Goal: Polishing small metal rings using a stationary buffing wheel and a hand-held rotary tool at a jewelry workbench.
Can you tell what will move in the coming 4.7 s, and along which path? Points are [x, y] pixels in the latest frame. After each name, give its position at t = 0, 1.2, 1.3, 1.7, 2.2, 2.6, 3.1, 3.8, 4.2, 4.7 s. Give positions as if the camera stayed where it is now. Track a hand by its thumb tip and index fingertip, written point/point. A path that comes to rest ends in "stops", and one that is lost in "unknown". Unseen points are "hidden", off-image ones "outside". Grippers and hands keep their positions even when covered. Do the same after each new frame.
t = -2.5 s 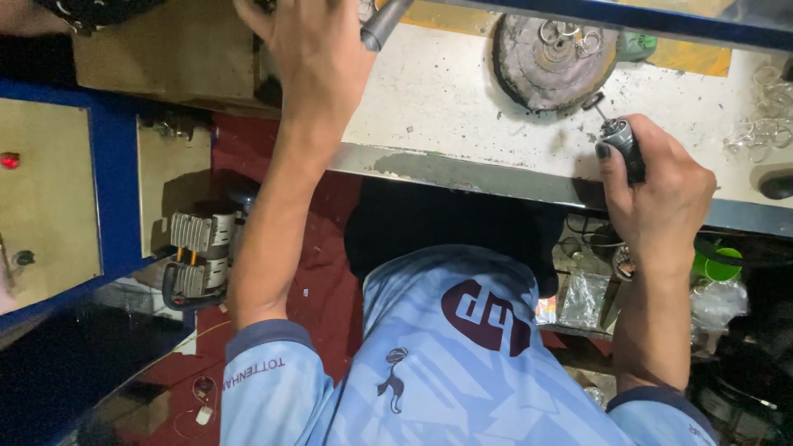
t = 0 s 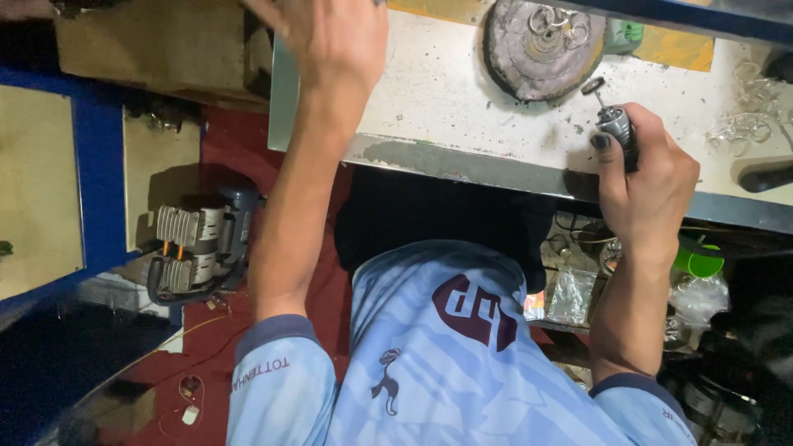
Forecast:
grey rotary tool handpiece: [615, 126] [598, 60] [599, 64] [565, 80] [605, 90] [661, 92] [645, 85] [652, 83] [591, 132] [586, 135]
left hand: outside/[342, 10] [486, 102]/[471, 92] [478, 113]/[467, 101] [507, 97]/[509, 101] [493, 116]/[503, 108] [483, 90]/[491, 119] [480, 98]/[490, 112] [522, 101]/[509, 96] [492, 73]/[502, 95] [507, 76]/[515, 91]
right hand: [605, 136]/[622, 110] [577, 70]/[603, 60] [569, 84]/[602, 55] [552, 108]/[611, 16] [574, 103]/[618, 46] [658, 99]/[675, 71] [639, 95]/[668, 64] [646, 96]/[671, 62] [579, 140]/[592, 116] [578, 143]/[583, 123]

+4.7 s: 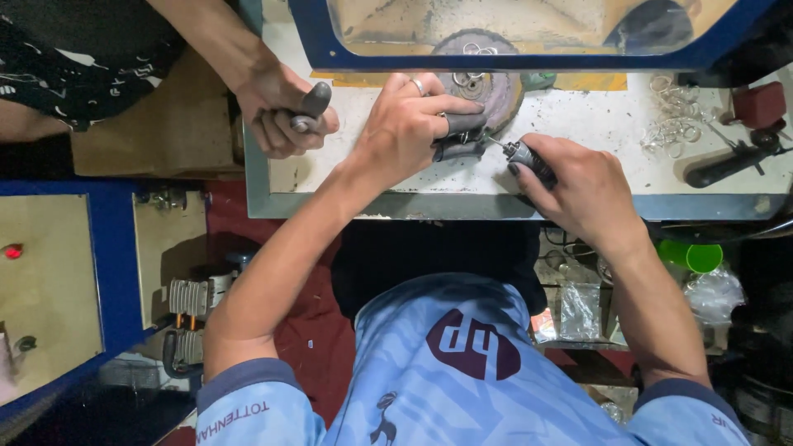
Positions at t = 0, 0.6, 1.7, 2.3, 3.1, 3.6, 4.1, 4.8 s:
grey rotary tool handpiece: [527, 159] [513, 156] [500, 152] [497, 153] [495, 154] [500, 155] [492, 154] [494, 151]
left hand: [445, 120]/[453, 131] [454, 123]/[471, 120] [460, 125]/[475, 120] [465, 129]/[472, 122] [467, 134]/[475, 123] [468, 134]/[466, 126] [470, 133]/[469, 124] [470, 145]/[467, 127]
right hand: [520, 166]/[522, 148] [502, 166]/[510, 144] [496, 165]/[511, 138] [491, 165]/[508, 137] [489, 166]/[512, 145] [494, 169]/[519, 147] [493, 167]/[509, 142] [491, 163]/[506, 139]

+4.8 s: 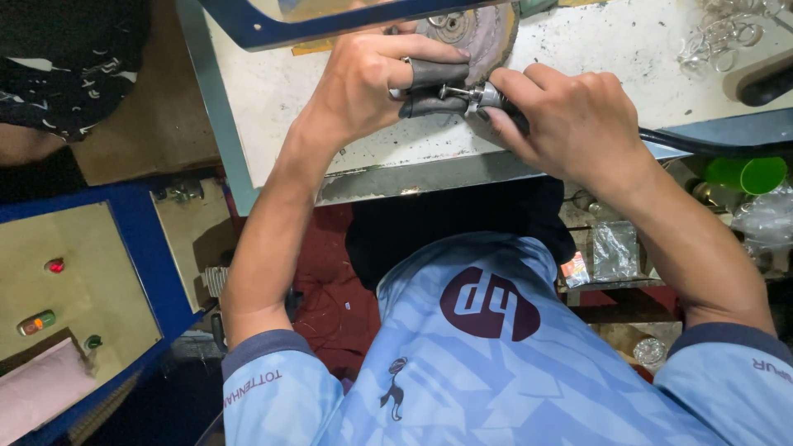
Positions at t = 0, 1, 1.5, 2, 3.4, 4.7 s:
left hand: [458, 98]/[451, 76] [453, 91]/[451, 69] [443, 83]/[443, 75] [448, 81]/[448, 66] [443, 77]/[443, 76] [448, 85]/[443, 74]

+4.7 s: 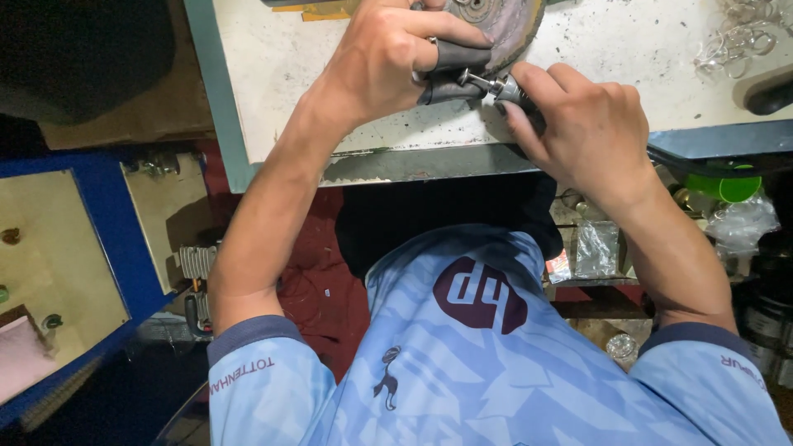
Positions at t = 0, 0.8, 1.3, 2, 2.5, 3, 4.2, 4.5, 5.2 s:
left hand: [473, 67]/[469, 54] [461, 53]/[470, 52] [463, 56]/[470, 51] [459, 50]/[467, 52] [471, 59]/[460, 58] [468, 56]/[467, 55] [469, 69]/[467, 53] stops
right hand: [507, 104]/[524, 76] [503, 106]/[524, 77] [504, 109]/[525, 78] [501, 113]/[526, 83] [512, 113]/[537, 90] [495, 110]/[518, 75] [499, 110]/[518, 79] stops

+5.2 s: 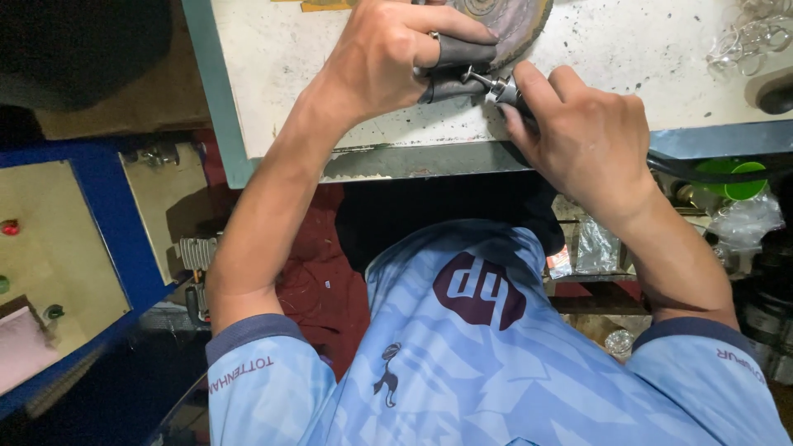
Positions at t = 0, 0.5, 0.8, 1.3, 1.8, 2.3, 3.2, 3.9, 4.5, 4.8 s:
grey rotary tool handpiece: [508, 94] [519, 96] [586, 100] [574, 105] [580, 104] [581, 110] [589, 123] [524, 171] [519, 180] [525, 186]
small silver ring with setting: [465, 74] [469, 77] [469, 76] [343, 73] [289, 72] stops
pile of silver rings: [750, 40] [750, 40] [750, 40] [750, 40] [750, 40] [750, 40] [750, 40] [750, 40] [750, 40] outside
left hand: [477, 65]/[472, 52] [469, 49]/[475, 47] [418, 38]/[416, 76] [372, 78]/[341, 42] [327, 81]/[265, 66] [330, 118]/[224, 56] [443, 194]/[420, 166] [521, 202]/[510, 165] [525, 199]/[517, 184] [532, 206]/[523, 180]
right hand: [505, 106]/[530, 76] [511, 111]/[536, 81] [576, 104]/[600, 80] [564, 113]/[592, 90] [568, 111]/[593, 85] [569, 115]/[595, 91] [582, 145]/[597, 90] [510, 183]/[567, 154] [721, 81]/[792, 20] [715, 16]/outside

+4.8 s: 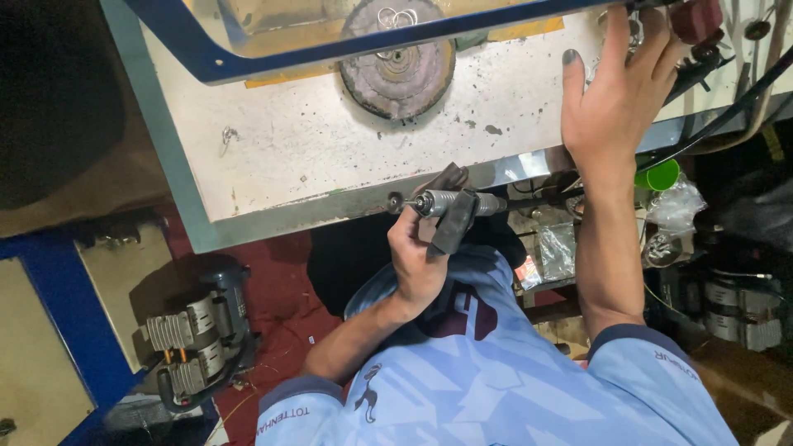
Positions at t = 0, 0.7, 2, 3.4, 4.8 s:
grey rotary tool handpiece: [454, 203] [457, 209] [453, 210] [453, 202] [416, 193]
pile of silver rings: [626, 31] [522, 50] [520, 58] stops
left hand: [462, 220]/[452, 199] [465, 220]/[455, 195] [463, 217]/[448, 182] [465, 207]/[453, 174] [409, 201]/[410, 171]
right hand: [571, 49]/[615, 1] [510, 90]/[502, 56] [583, 85]/[581, 64] [565, 91]/[570, 71] [509, 68]/[509, 57]

